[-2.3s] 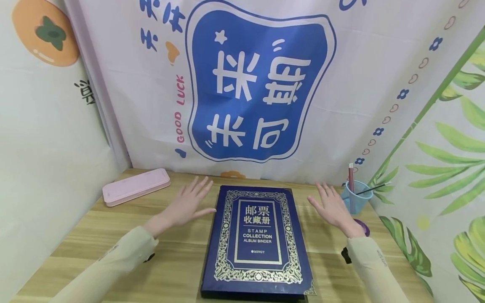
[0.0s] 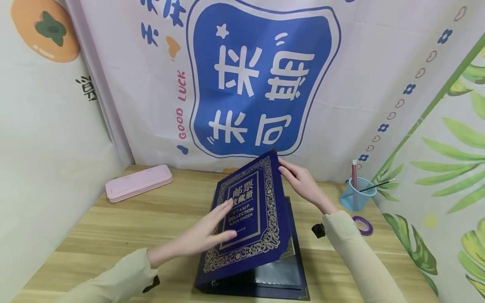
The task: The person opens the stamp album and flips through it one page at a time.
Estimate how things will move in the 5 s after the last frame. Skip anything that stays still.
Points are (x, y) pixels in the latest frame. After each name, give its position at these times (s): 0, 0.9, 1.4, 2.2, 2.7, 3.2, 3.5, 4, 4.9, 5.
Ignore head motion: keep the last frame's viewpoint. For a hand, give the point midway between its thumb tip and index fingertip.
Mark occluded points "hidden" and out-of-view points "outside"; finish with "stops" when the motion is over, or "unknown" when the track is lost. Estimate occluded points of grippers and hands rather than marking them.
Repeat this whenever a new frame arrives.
blue stamp album binder: (249, 229) (239, 229) (230, 235) (211, 230) (218, 233) (229, 240) (230, 242) stops
left hand: (228, 216) (248, 164) (209, 155) (151, 159) (136, 183) (136, 210) (138, 218) (151, 214) (216, 230) (218, 231)
right hand: (272, 163) (253, 155) (268, 195) (276, 223) (288, 223) (299, 225) (300, 225) (300, 221) unknown

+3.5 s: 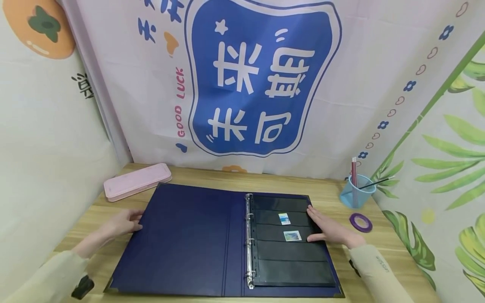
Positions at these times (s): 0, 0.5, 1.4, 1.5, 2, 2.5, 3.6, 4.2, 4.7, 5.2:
black album page with two blue stamps: (289, 238) (289, 238) (289, 238) (289, 238) (289, 238) (289, 238) (289, 236) (290, 227) (284, 219) (272, 215)
left hand: (137, 217) (150, 214) (216, 229) (218, 230) unknown

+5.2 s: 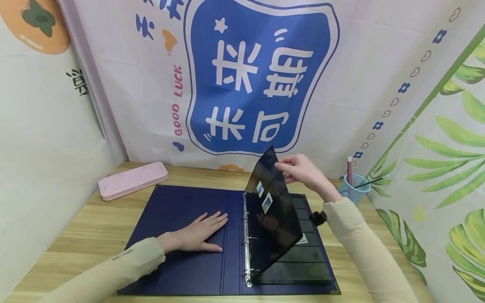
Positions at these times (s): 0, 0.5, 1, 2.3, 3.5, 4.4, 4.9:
black album page with two blue stamps: (271, 214) (257, 211) (240, 217) (208, 231) (209, 235) stops
black album page with blue and green stamps: (302, 249) (302, 249) (302, 249) (302, 249) (302, 249) (302, 249) (292, 235)
left hand: (219, 233) (231, 191) (238, 175) (172, 213) (178, 221) (190, 230) unknown
right hand: (269, 166) (249, 161) (231, 167) (282, 202) (289, 209) stops

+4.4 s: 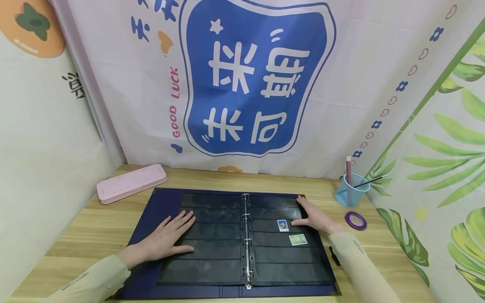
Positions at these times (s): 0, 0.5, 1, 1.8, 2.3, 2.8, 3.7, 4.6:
black album page with blue and green stamps: (286, 239) (286, 238) (286, 238) (288, 231) (286, 223) (276, 216) (261, 212) (236, 221)
right hand: (287, 209) (287, 210) (296, 206) (301, 202) (296, 182) (279, 167) (254, 159) (224, 164)

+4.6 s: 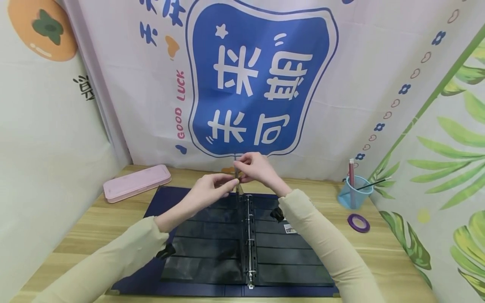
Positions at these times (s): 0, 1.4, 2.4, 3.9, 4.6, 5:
black album page with blue and green stamps: (239, 221) (209, 230) stops
black album page with two white-edged stamps: (286, 242) (286, 242) (286, 242) (288, 239) (289, 230) (287, 223)
left hand: (230, 180) (172, 220) (184, 220) unknown
right hand: (228, 164) (274, 199) (289, 213) (293, 208) (304, 200) (300, 185)

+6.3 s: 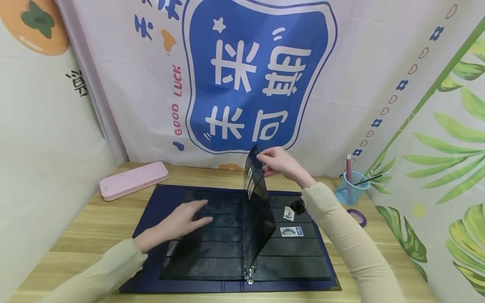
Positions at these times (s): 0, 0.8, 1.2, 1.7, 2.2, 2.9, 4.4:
black album page with two white-edged stamps: (258, 210) (239, 217) (221, 216) (208, 226) (207, 232) stops
left hand: (204, 210) (229, 179) (203, 184) (174, 207) (170, 220) (177, 219) (187, 229)
right hand: (250, 160) (228, 162) (245, 172) (275, 195) (288, 203) (289, 209) (287, 209)

